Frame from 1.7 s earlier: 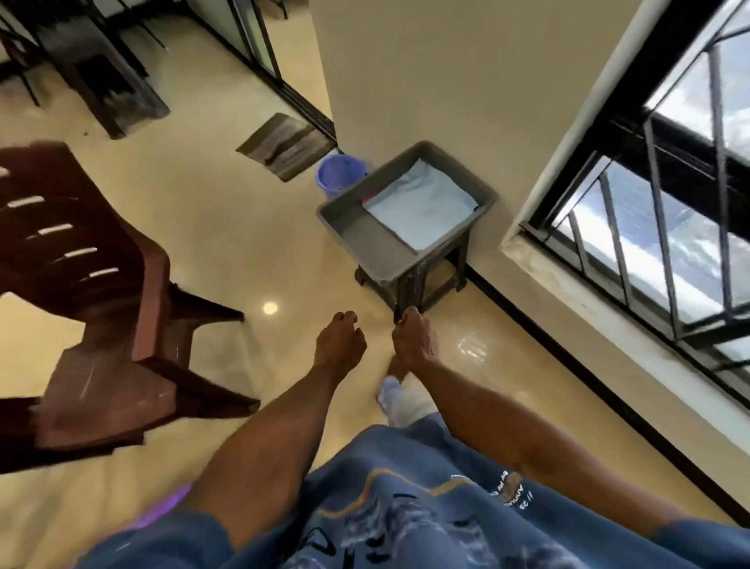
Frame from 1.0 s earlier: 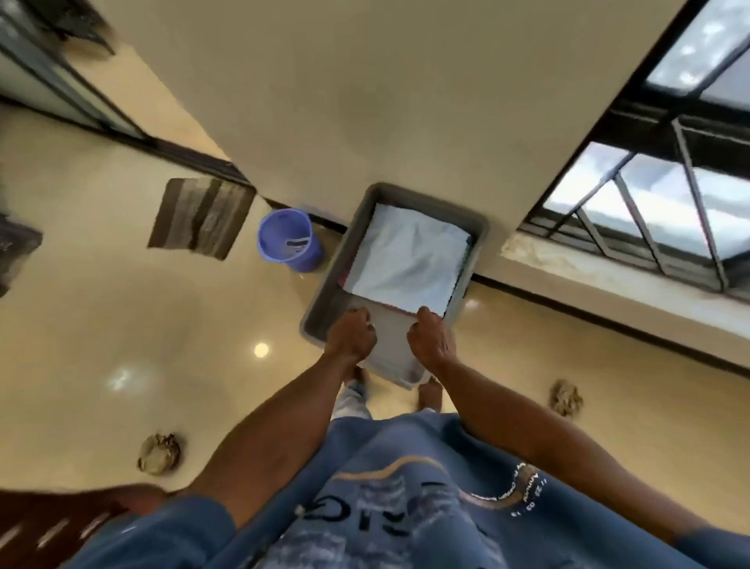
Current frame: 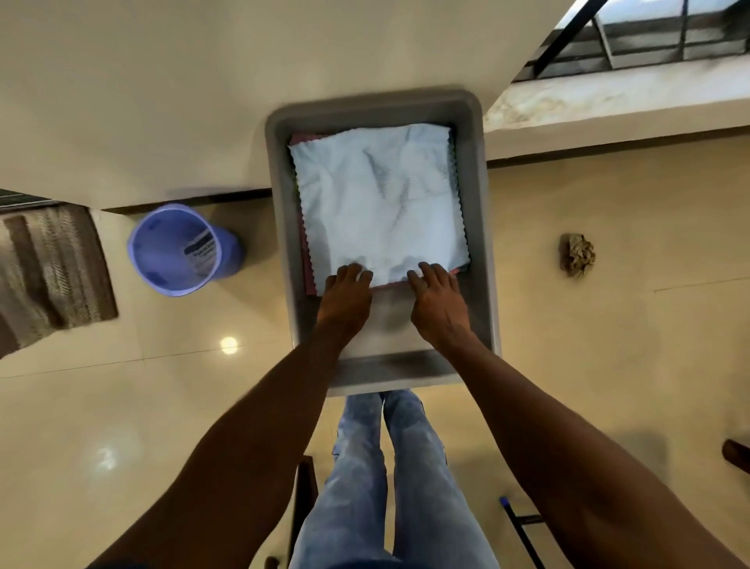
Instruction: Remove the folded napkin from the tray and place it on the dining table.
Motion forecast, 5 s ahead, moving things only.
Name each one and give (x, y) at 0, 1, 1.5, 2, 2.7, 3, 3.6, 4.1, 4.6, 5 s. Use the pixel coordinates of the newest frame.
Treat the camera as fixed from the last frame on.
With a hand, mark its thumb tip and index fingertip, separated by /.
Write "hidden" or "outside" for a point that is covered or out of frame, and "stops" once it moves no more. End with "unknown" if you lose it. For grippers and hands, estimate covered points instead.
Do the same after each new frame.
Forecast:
light blue cloth napkin: (380, 204) (379, 202) (379, 202) (378, 196) (376, 200) (383, 205) (397, 281) (397, 265) (407, 266) (387, 265)
left hand: (365, 292)/(366, 271) (354, 290)/(356, 284) (346, 285)/(352, 282) (349, 265)/(350, 257) (269, 238)/(280, 205) (168, 184)/(184, 180) (343, 275)/(362, 300) (393, 252)/(416, 250) (413, 243)/(438, 247) (377, 211)/(398, 200)
right hand: (426, 304)/(415, 276) (428, 300)/(414, 272) (436, 297)/(425, 280) (408, 274)/(399, 264) (495, 234)/(484, 203) (590, 203)/(576, 185) (469, 263)/(460, 273) (418, 272)/(411, 279) (443, 274)/(416, 260) (432, 287)/(407, 250)

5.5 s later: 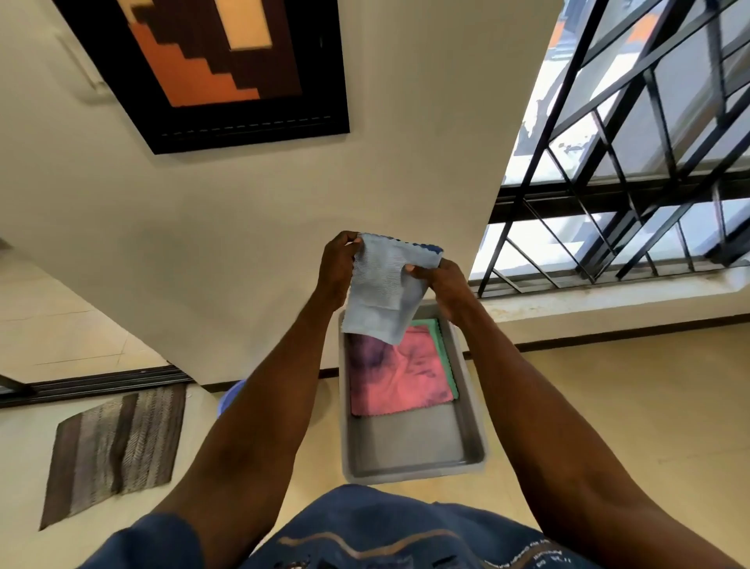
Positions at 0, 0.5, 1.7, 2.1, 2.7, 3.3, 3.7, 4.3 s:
light blue cloth napkin: (384, 285) (380, 236) (387, 269) (390, 281) (394, 284) (392, 282) (390, 277) (395, 281)
left hand: (358, 244)/(366, 246) (335, 173)/(342, 174) (374, 230)/(376, 228) (368, 266)/(363, 257) (362, 277)/(362, 258) (357, 266)/(359, 250) (353, 263)/(356, 253) (357, 246)/(357, 244)
right hand: (405, 271)/(408, 261) (423, 221)/(415, 210) (414, 243)/(420, 225) (418, 272)/(419, 253) (423, 280)/(425, 259) (425, 266)/(429, 251) (427, 266)/(425, 255) (431, 246)/(430, 240)

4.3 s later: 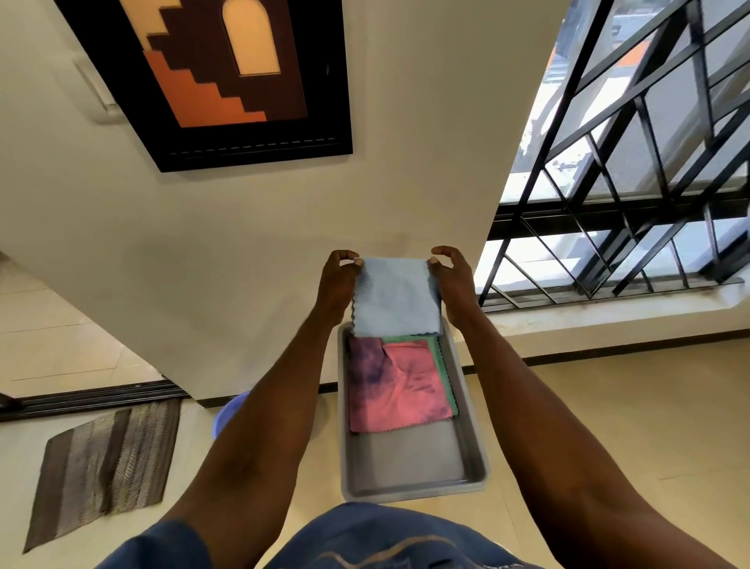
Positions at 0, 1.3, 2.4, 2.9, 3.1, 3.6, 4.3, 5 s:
light blue cloth napkin: (396, 297) (396, 317) (408, 311) (480, 344) (519, 389) (593, 529) outside outside
left hand: (359, 262)/(358, 260) (372, 316)/(377, 308) (381, 316)/(380, 293) (450, 350)/(457, 330) (517, 378)/(511, 380) (599, 504)/(596, 508) outside outside
right hand: (431, 262)/(431, 257) (422, 321)/(417, 309) (430, 322)/(433, 307) (509, 350)/(516, 344) (545, 379)/(552, 370) (612, 528)/(608, 516) outside unknown

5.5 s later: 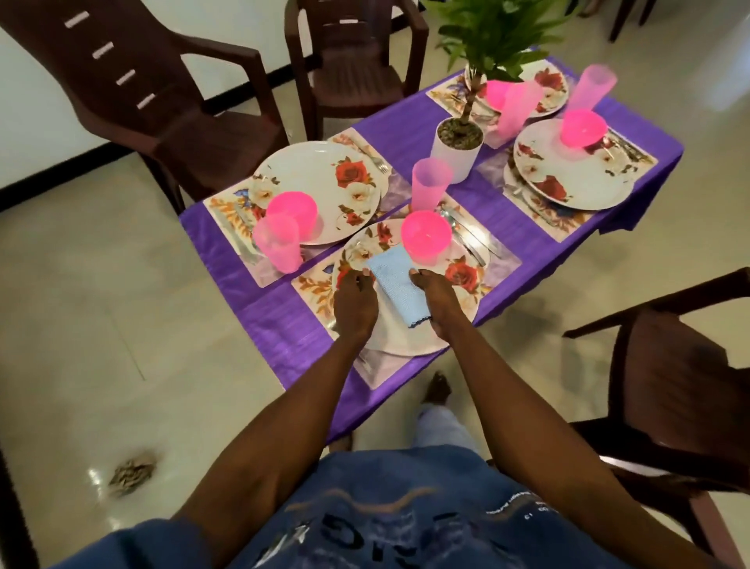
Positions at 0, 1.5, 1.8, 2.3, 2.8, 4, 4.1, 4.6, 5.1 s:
light blue cloth napkin: (400, 285) (478, 204) (480, 201) (482, 205) (482, 205) hidden hidden hidden hidden
left hand: (361, 273)/(367, 277) (477, 214)/(480, 226) (484, 216)/(488, 226) (468, 260)/(457, 269) (380, 407)/(380, 407) outside outside outside outside
right hand: (409, 274)/(404, 282) (489, 199)/(483, 182) (490, 210)/(477, 199) (480, 254)/(470, 258) (393, 366)/(376, 365) outside outside outside outside

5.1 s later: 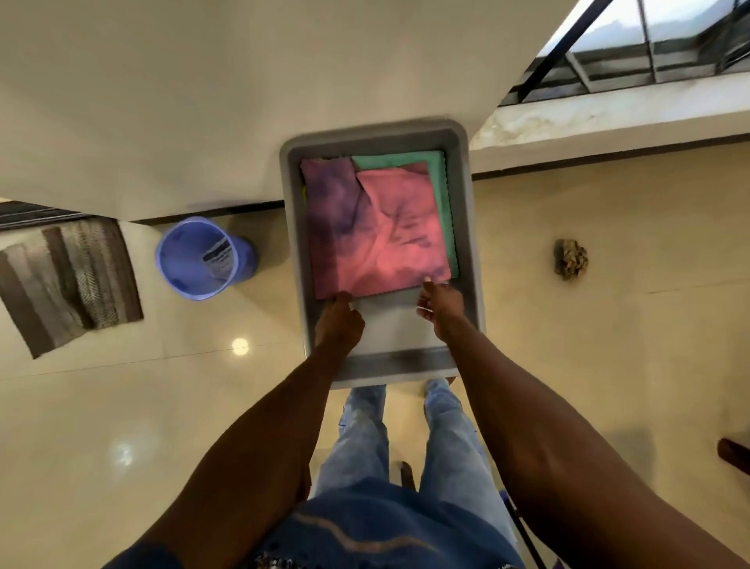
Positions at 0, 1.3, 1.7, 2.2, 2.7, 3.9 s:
pink and purple cloth napkin: (375, 230) (372, 230) (459, 312) (523, 378) (650, 450) (538, 477)
left hand: (354, 313)/(350, 298) (363, 275)/(374, 258) (414, 276)/(457, 225) (608, 409)/(573, 401) (668, 396)/(659, 410) (586, 475)/(607, 498)
right hand: (424, 281)/(422, 288) (432, 272)/(431, 259) (494, 275)/(472, 288) outside/(720, 459) outside (590, 524)/(617, 514)

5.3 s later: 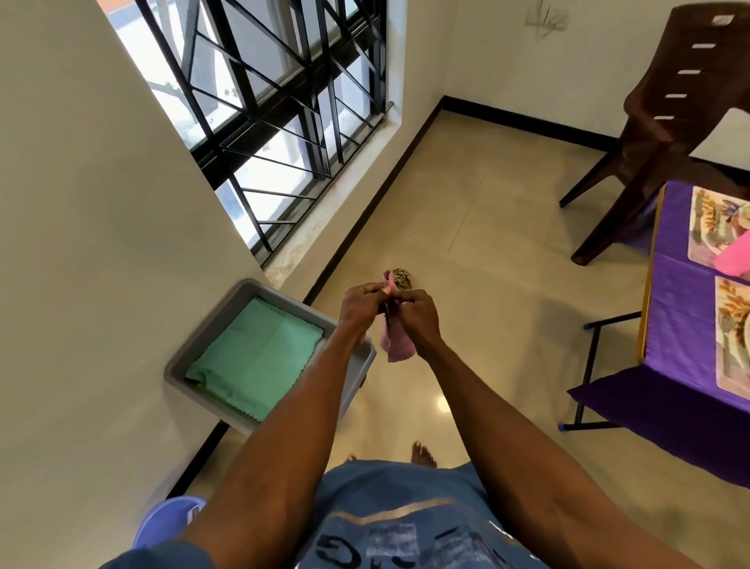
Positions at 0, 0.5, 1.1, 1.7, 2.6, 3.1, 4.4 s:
pink and purple cloth napkin: (396, 328) (386, 294) (378, 204) (407, 179) (396, 190) (402, 234) (397, 227)
left hand: (388, 291)/(391, 289) (369, 245)/(376, 252) (333, 152)/(327, 154) (363, 125)/(367, 131) (368, 114)/(380, 121) (375, 202)/(360, 191) (373, 178)/(374, 192)
right hand: (395, 300)/(386, 299) (396, 262)/(394, 251) (417, 185)/(425, 177) (421, 126)/(409, 100) (422, 163)/(419, 140) (417, 197)/(421, 171) (447, 183)/(439, 194)

